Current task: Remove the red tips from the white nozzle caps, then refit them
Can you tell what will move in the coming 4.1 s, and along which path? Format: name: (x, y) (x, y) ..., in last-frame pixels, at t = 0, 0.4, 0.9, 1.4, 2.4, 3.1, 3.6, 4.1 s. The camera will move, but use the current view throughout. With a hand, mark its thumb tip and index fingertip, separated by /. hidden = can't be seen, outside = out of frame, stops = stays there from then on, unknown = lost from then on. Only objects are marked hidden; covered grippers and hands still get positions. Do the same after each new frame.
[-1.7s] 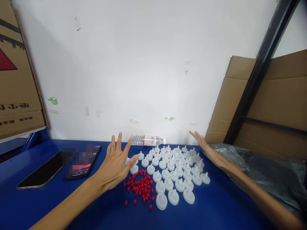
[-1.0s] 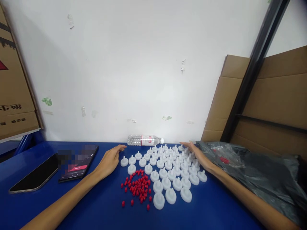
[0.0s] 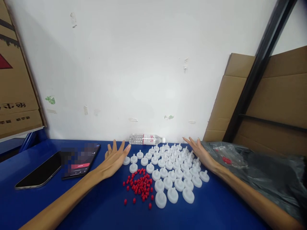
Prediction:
white nozzle cap: (126, 160) (126, 160) (126, 160) (126, 160) (126, 160) (126, 160) (127, 161) (151, 163)
left hand: (130, 147)/(123, 141) (123, 149)/(127, 149) (121, 156)/(125, 149) (121, 156)/(126, 149) (121, 156)/(126, 149) (121, 156)/(126, 149) (128, 152)/(126, 155) (144, 158)/(147, 161)
right hand: (197, 140)/(185, 138) (193, 143)/(181, 144) (191, 144)/(180, 146) (191, 144)/(180, 147) (190, 144)/(180, 148) (190, 144)/(180, 149) (195, 142)/(182, 144) (185, 158)/(183, 144)

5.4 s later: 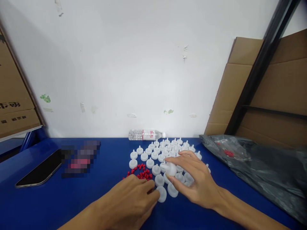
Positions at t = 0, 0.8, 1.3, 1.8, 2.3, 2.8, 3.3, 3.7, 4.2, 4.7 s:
white nozzle cap: (171, 169) (168, 177) (170, 190) (161, 177) (119, 161) stops
white nozzle cap: (162, 194) (162, 194) (162, 194) (162, 194) (162, 194) (159, 196) (169, 172) (169, 184) (172, 186) (169, 187)
small red tip: hidden (157, 173) (157, 187) (132, 168) (117, 156) stops
left hand: (151, 200)/(150, 204) (155, 175)/(162, 174) (157, 188)/(158, 196) (151, 169)/(146, 185) (117, 154)/(111, 161) (149, 191)/(151, 192) (154, 186)/(158, 187) (160, 184)/(165, 185) (155, 186)/(160, 191) (158, 188)/(164, 193)
right hand: (171, 175)/(167, 161) (168, 184)/(163, 168) (170, 199)/(163, 179) (163, 189)/(161, 166) (164, 198)/(164, 191) (163, 194)/(163, 193) (169, 177)/(165, 174) (166, 199)/(166, 178) (167, 199)/(174, 191) (165, 206)/(173, 195)

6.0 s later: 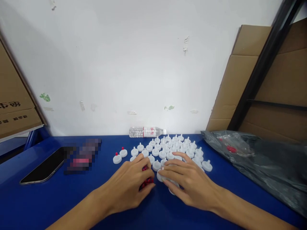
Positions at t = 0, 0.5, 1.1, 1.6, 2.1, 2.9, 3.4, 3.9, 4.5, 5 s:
white nozzle cap: (161, 176) (167, 172) (169, 173) (168, 179) (144, 157) hidden hidden hidden (118, 163) (118, 163)
white nozzle cap: hidden hidden hidden hidden (169, 173) (171, 178) (165, 183) (162, 180) (163, 177) (165, 172)
small red tip: hidden hidden (157, 169) (158, 178) (140, 151) hidden hidden hidden (118, 158) (118, 158)
left hand: (152, 182)/(152, 182) (155, 172)/(157, 175) (158, 170)/(158, 173) (155, 178)/(159, 186) (142, 152)/(142, 157) (126, 155)/(124, 160) (123, 167)/(123, 172) unknown
right hand: (166, 181)/(161, 179) (168, 179)/(159, 173) (170, 182)/(164, 172) (175, 186)/(168, 188) (167, 176)/(163, 170) (166, 175)/(170, 178) (165, 194)/(160, 183) (167, 186)/(159, 183) (175, 180)/(156, 181) (168, 180)/(167, 174)

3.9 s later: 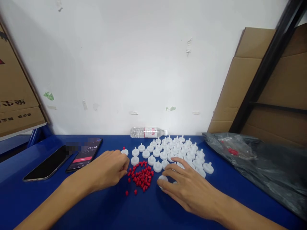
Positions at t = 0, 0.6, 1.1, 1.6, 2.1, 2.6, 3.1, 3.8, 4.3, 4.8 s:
white nozzle cap: (163, 181) (164, 178) (166, 173) (170, 183) (141, 168) hidden hidden hidden (114, 180) (114, 180)
white nozzle cap: (175, 191) (175, 191) (175, 191) (175, 191) (175, 191) (174, 185) (165, 185) (166, 176) (167, 178) (168, 175)
small red tip: hidden hidden (156, 172) (157, 181) hidden hidden hidden hidden (114, 174) (114, 174)
right hand: (168, 187)/(159, 184) (176, 181)/(156, 182) (169, 181)/(168, 174) (173, 193)/(172, 193) (176, 187)/(171, 179) (166, 188)/(177, 187) (167, 190)/(159, 180) (169, 183)/(162, 172) (170, 184)/(160, 171) (174, 184)/(168, 180)

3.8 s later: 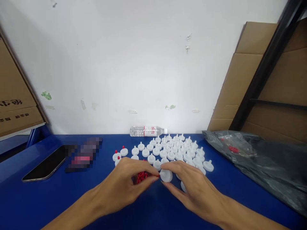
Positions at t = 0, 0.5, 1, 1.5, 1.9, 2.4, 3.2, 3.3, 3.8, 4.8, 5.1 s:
white nozzle cap: (166, 175) (166, 177) (168, 174) (171, 179) (134, 154) (121, 164) (123, 161) stops
white nozzle cap: (157, 165) (157, 165) (157, 165) (157, 165) (157, 165) (157, 165) (157, 165) (157, 165) (157, 165) (161, 170) (170, 176)
small red tip: (159, 176) (160, 177) (158, 172) (159, 175) (131, 149) hidden hidden hidden hidden (122, 156) (122, 156)
left hand: (156, 177)/(161, 178) (156, 178)/(164, 180) (156, 175)/(163, 172) (156, 179)/(164, 184) (133, 151)/(131, 156) (121, 155)/(118, 162) (122, 155)/(124, 158) (123, 154)/(125, 157) (145, 168)/(143, 135) (153, 177)/(155, 181) (155, 175)/(159, 180)
right hand: (169, 182)/(161, 171) (169, 183)/(160, 170) (173, 183)/(168, 179) (172, 188)/(173, 192) (175, 179)/(169, 165) (174, 179)/(164, 171) (163, 187)/(153, 169) (163, 186)/(154, 171) (164, 201)/(158, 156) (166, 185)/(155, 173) (167, 182)/(163, 177)

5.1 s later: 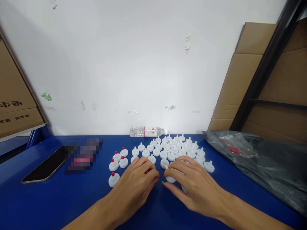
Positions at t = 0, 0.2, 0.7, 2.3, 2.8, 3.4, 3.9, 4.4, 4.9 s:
white nozzle cap: (170, 177) (169, 173) (169, 170) (117, 173) (121, 174) hidden hidden hidden (120, 173)
white nozzle cap: (165, 164) (165, 164) (165, 164) (165, 164) (166, 166) (173, 178) (171, 169) (170, 173) (167, 180)
small red tip: hidden hidden (158, 170) hidden hidden hidden hidden hidden (119, 168)
small red tip: hidden hidden hidden hidden hidden hidden hidden (160, 172) (160, 179)
left hand: (155, 176)/(159, 182) (154, 169)/(160, 172) (157, 171)/(164, 171) (120, 164)/(115, 171) (125, 165)/(125, 168) (127, 167)/(130, 172) (150, 158)/(149, 164) (160, 170)/(161, 173) (160, 175)/(162, 188)
right hand: (168, 183)/(164, 178) (171, 179)/(162, 174) (171, 179)/(169, 174) (167, 174)/(161, 162) (168, 174)/(162, 166) (167, 183)/(167, 177) (171, 175)/(166, 160) (170, 182)/(167, 170) (172, 185)/(168, 188)

